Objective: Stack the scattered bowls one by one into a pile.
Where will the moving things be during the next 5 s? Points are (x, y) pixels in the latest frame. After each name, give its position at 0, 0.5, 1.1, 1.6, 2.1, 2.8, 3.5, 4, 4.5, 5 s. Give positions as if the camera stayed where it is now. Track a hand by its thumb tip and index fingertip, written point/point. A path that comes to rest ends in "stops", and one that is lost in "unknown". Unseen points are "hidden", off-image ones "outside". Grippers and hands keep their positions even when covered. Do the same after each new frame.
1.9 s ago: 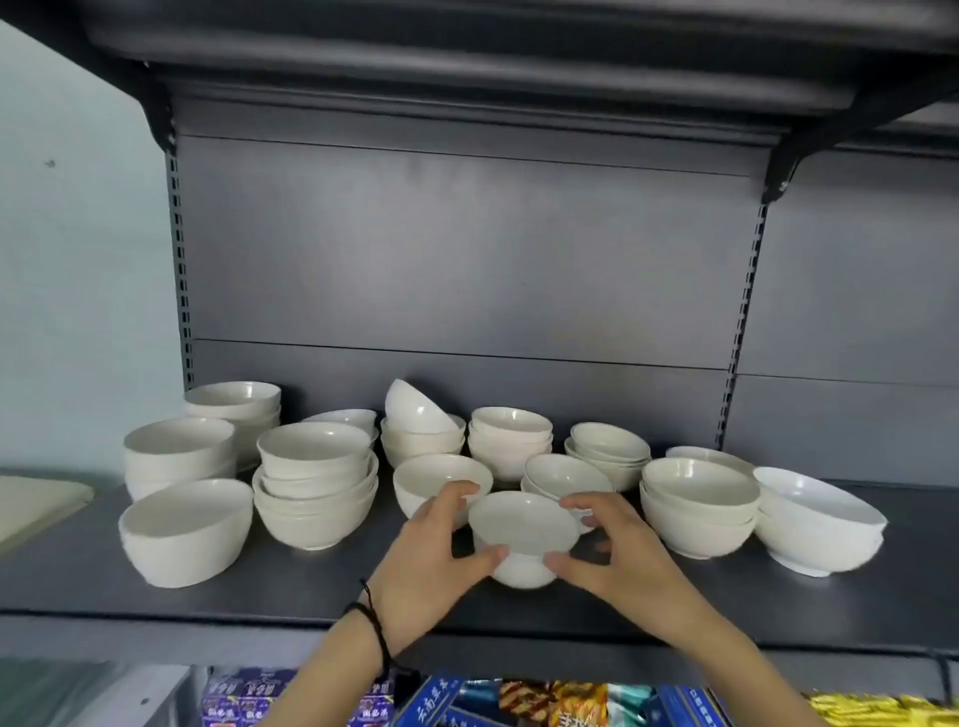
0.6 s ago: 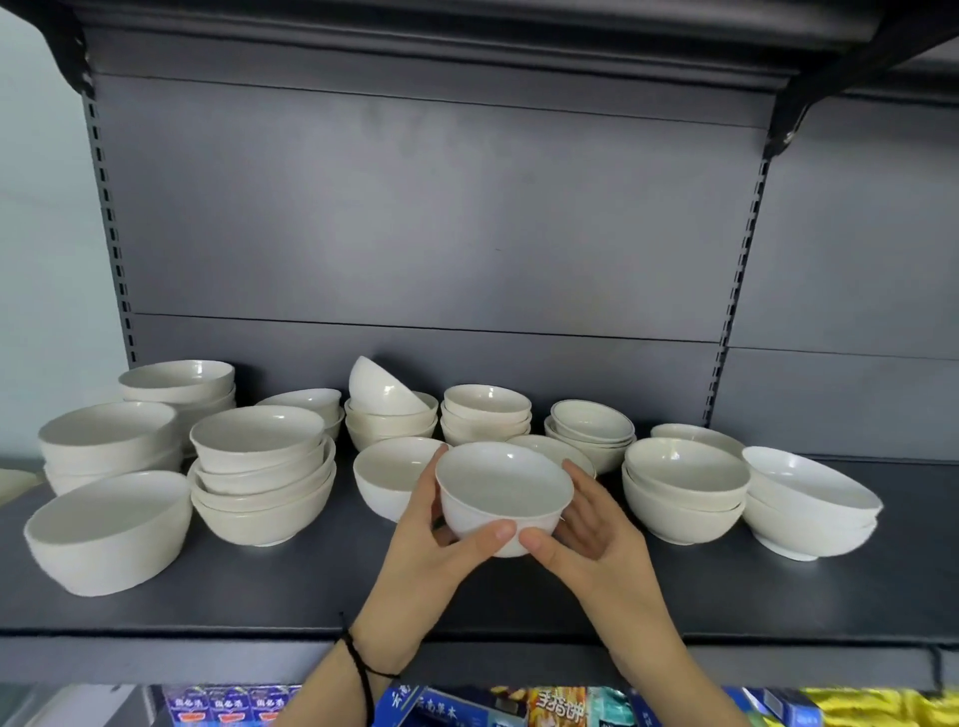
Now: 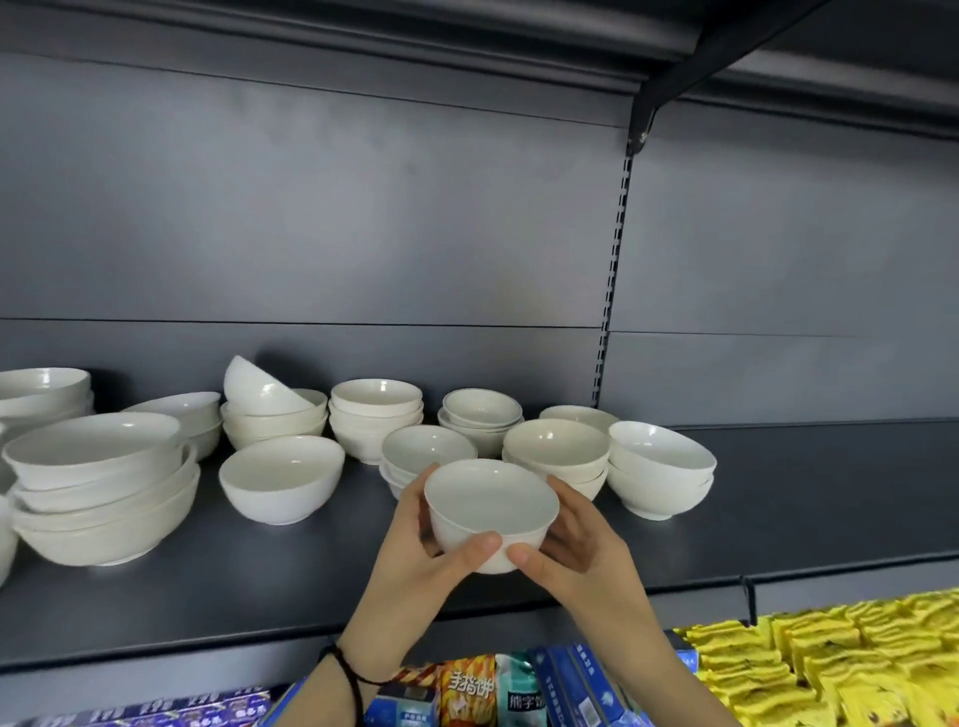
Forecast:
white flared bowl: (491, 511) (620, 397) (564, 386) (409, 451) (365, 516) (361, 530) stops
left hand: (501, 552)/(462, 470) (656, 413)/(580, 348) (588, 405)/(536, 371) (428, 477)/(371, 433) (387, 550)/(317, 504) (257, 491)/(251, 508) (283, 403)/(284, 362) (447, 422)/(454, 408) (456, 406)/(456, 410) (468, 409)/(456, 400)
right hand: (500, 558)/(531, 477) (644, 425)/(660, 375) (614, 414)/(616, 360) (589, 471)/(585, 465) (454, 507)/(455, 459) (434, 496)/(448, 473) stops

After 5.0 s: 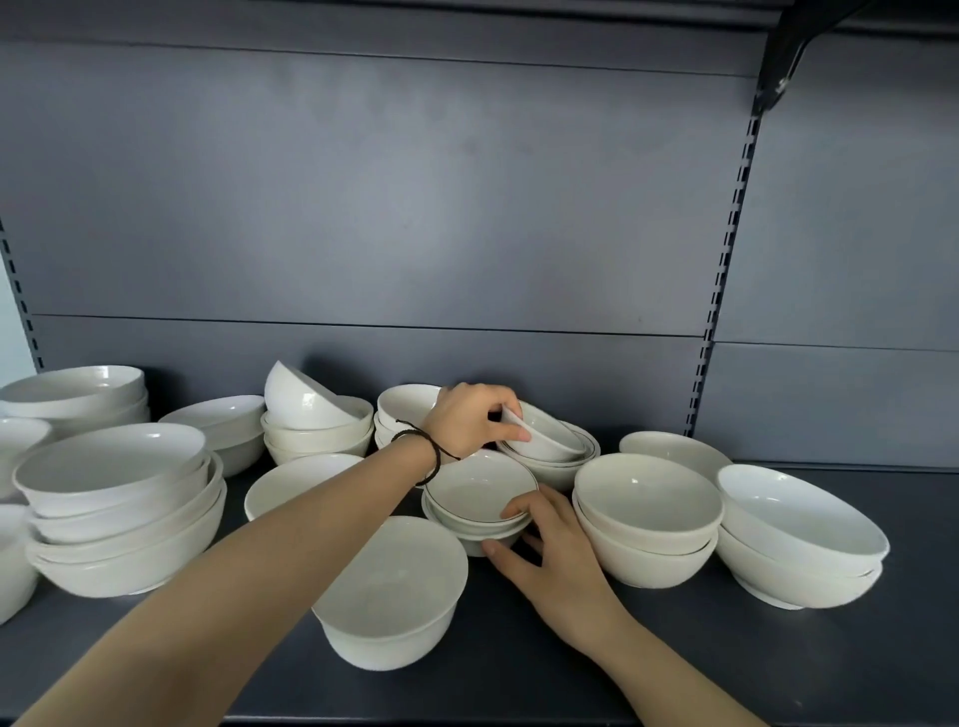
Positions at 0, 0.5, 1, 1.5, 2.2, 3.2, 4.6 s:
small shallow white dish: (542, 432) (486, 427) (481, 475) (482, 476) (483, 476) (482, 476) (491, 496)
small dark-rimmed dish: hidden (544, 447) (544, 447) (544, 447) (544, 447) (552, 444) (486, 456)
left hand: (530, 434)/(516, 422) (450, 433)/(447, 414) (441, 491)/(445, 464) (448, 502)/(447, 473) (451, 465)/(446, 459) (445, 458)/(444, 450) (439, 442)/(439, 438)
right hand: (486, 544)/(498, 519) (481, 544)/(511, 481) (483, 546)/(528, 462) (485, 543)/(513, 464) (546, 422)/(530, 408) (580, 439)/(581, 431) (513, 425)/(507, 426)

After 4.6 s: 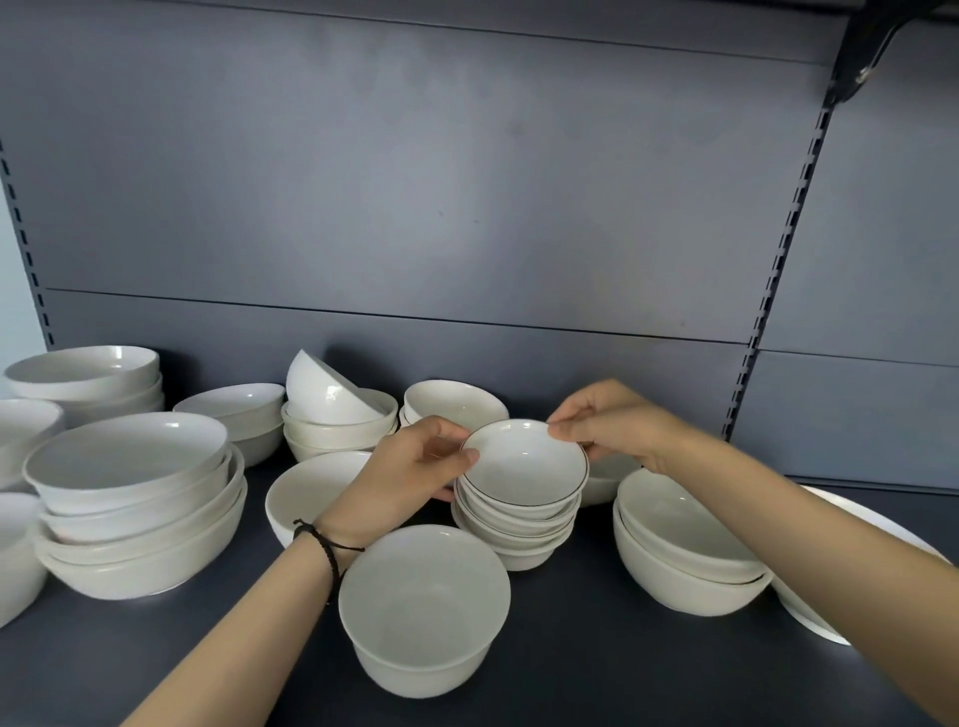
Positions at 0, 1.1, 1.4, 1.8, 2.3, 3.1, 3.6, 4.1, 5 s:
white flared bowl: (424, 609) (424, 609) (424, 609) (424, 609) (427, 609) (185, 308) (155, 406) (145, 436) (154, 432)
pair of nested white bowls: (129, 474) (129, 474) (129, 474) (129, 474) (129, 474) (129, 474) (129, 474) (129, 474) (130, 498)
left hand: (474, 446)/(474, 442) (431, 483)/(442, 474) (411, 507)/(421, 516) (379, 665)/(370, 586) (429, 672)/(383, 566) (136, 304)/(151, 276) (105, 426)/(116, 361) (88, 476)/(111, 388) (82, 531)/(101, 381)
right hand: (550, 430)/(545, 432) (547, 436)/(538, 440) (561, 419)/(542, 419) (501, 604)/(493, 579) (467, 667)/(481, 596) (221, 320)/(253, 281) (175, 432)/(210, 373) (146, 474)/(196, 401) (180, 524)/(189, 406)

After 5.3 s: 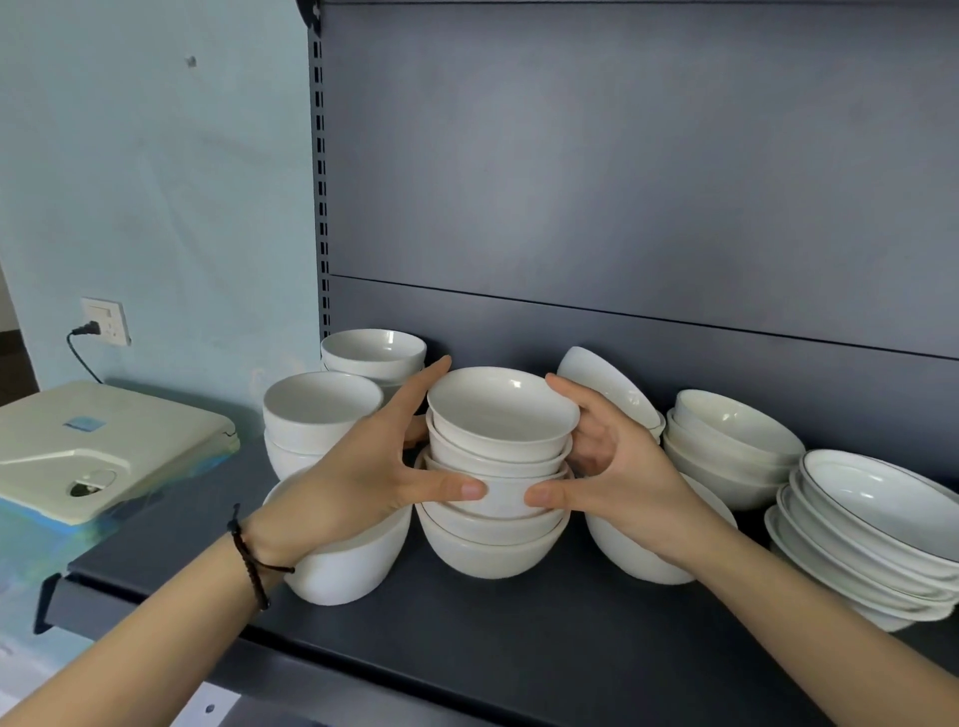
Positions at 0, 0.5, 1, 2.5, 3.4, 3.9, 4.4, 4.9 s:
white flared bowl: (502, 414) (509, 418) (510, 419) (652, 387) (904, 616) (920, 633) (942, 638) (902, 614)
pair of nested white bowls: (499, 481) (502, 482) (503, 481) (659, 483) outside outside outside outside
left hand: (491, 496)/(456, 354) (463, 493)/(437, 366) (506, 500)/(455, 372) (668, 502)/(602, 355) outside/(841, 568) outside/(835, 557) (833, 604)/(764, 525) (501, 408)/(480, 380)
right hand: (531, 510)/(539, 388) (531, 508)/(547, 395) (536, 513)/(559, 403) (688, 510)/(714, 341) outside outside outside outside/(917, 540)

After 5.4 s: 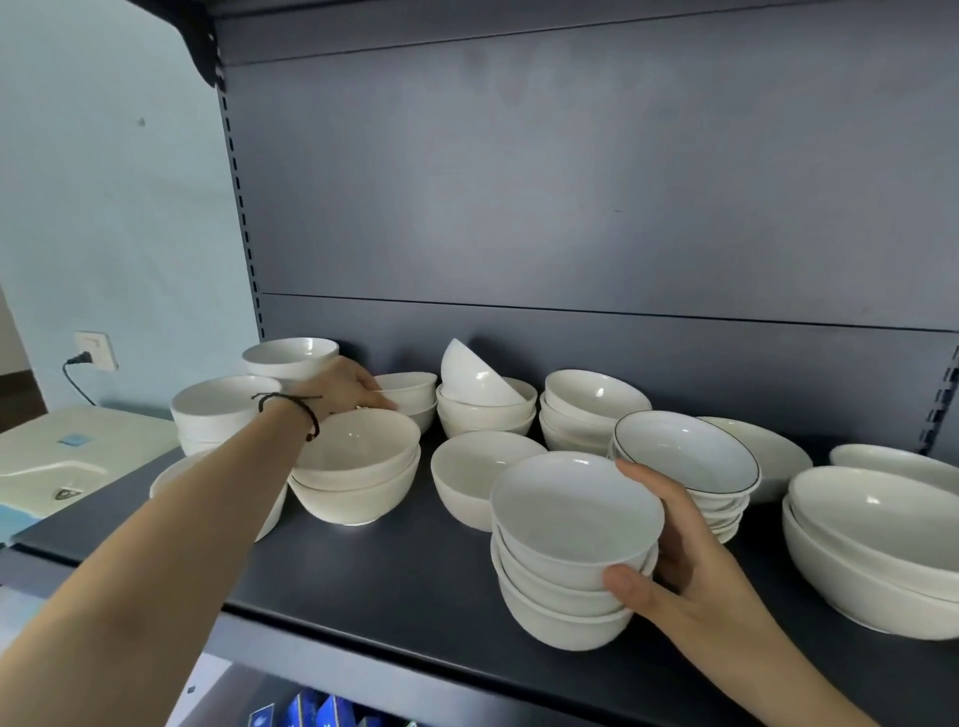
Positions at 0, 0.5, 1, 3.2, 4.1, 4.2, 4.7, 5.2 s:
white flared bowl: (577, 519) (579, 519) (582, 531) (572, 569) (598, 541) (597, 541) (602, 545) (603, 551)
pair of nested white bowls: (571, 607) (577, 608) (581, 611) (566, 604) (603, 609) (603, 608) (607, 612) (609, 616)
white flared bowl: (402, 391) (385, 342) (574, 443) (575, 483) (654, 605) (657, 606) (681, 615) (680, 592)
off-white flared bowl: (420, 420) (420, 420) hidden (392, 366) (577, 438) (577, 444) (573, 454) (576, 461)
left hand: (398, 404)/(382, 402) (384, 341)/(368, 339) (505, 470)/(496, 445) (346, 361)/(371, 338) (517, 396)/(559, 377) (519, 403)/(556, 383) (530, 401)/(569, 388) (525, 412)/(549, 401)
right hand: (614, 599)/(609, 467) (613, 592)/(611, 458) (613, 587)/(641, 438) (579, 648)/(622, 458) (594, 623)/(711, 437) (592, 619)/(716, 439) (594, 612)/(710, 444) (599, 615)/(689, 451)

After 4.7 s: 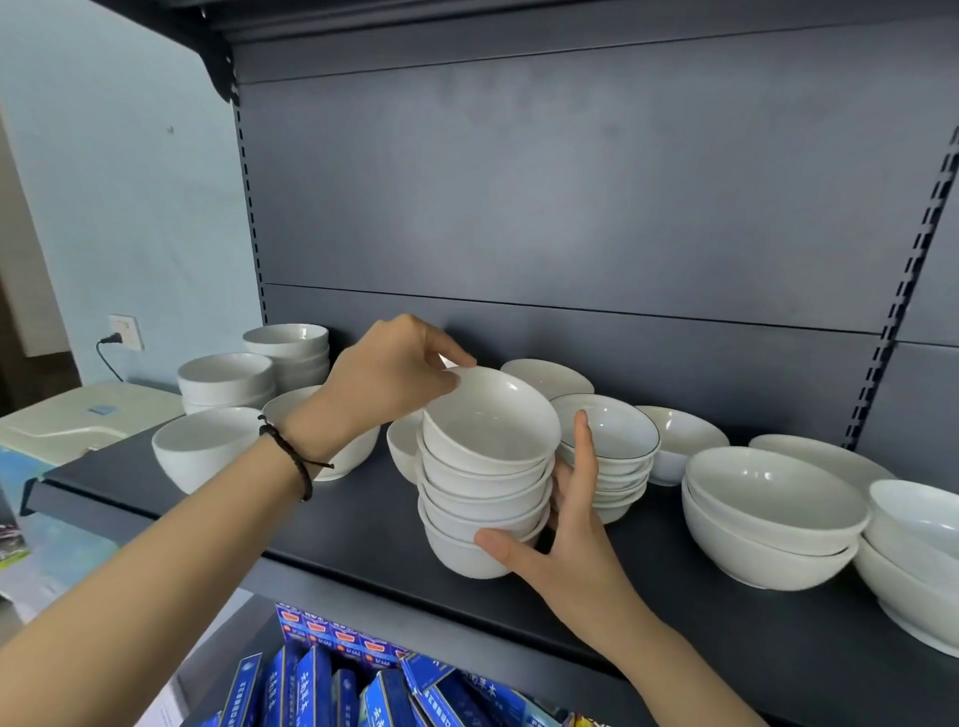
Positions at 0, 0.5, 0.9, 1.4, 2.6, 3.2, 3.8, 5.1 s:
white flared bowl: (485, 483) (484, 485) (487, 485) (582, 536) (527, 506) (519, 511) (528, 502) (523, 498)
pair of nested white bowls: (482, 534) (482, 534) (484, 535) (581, 595) (532, 554) stops
white flared bowl: (484, 505) (484, 484) (487, 483) (582, 534) (527, 505) (519, 510) (528, 501) (523, 497)
off-white flared bowl: (490, 420) (486, 422) (483, 421) (584, 459) (524, 437) (516, 440) (526, 434) (521, 433)
cream round bowl: (685, 442) (685, 442) (685, 442) (685, 442) (685, 442) (678, 440) (755, 407) (790, 471)
left hand: (456, 373)/(485, 363) (453, 383)/(470, 373) (443, 424)/(459, 384) (612, 540)/(505, 404) (596, 582)/(477, 415) (592, 568)/(474, 423) (586, 573)/(468, 416) (884, 542)/(722, 399)
right hand: (475, 535)/(581, 407) (476, 536)/(560, 411) (471, 545)/(549, 412) (582, 605)/(652, 456) (706, 420)/(708, 418) (708, 431)/(674, 412) (806, 391)/(765, 364) (807, 442)/(767, 418)

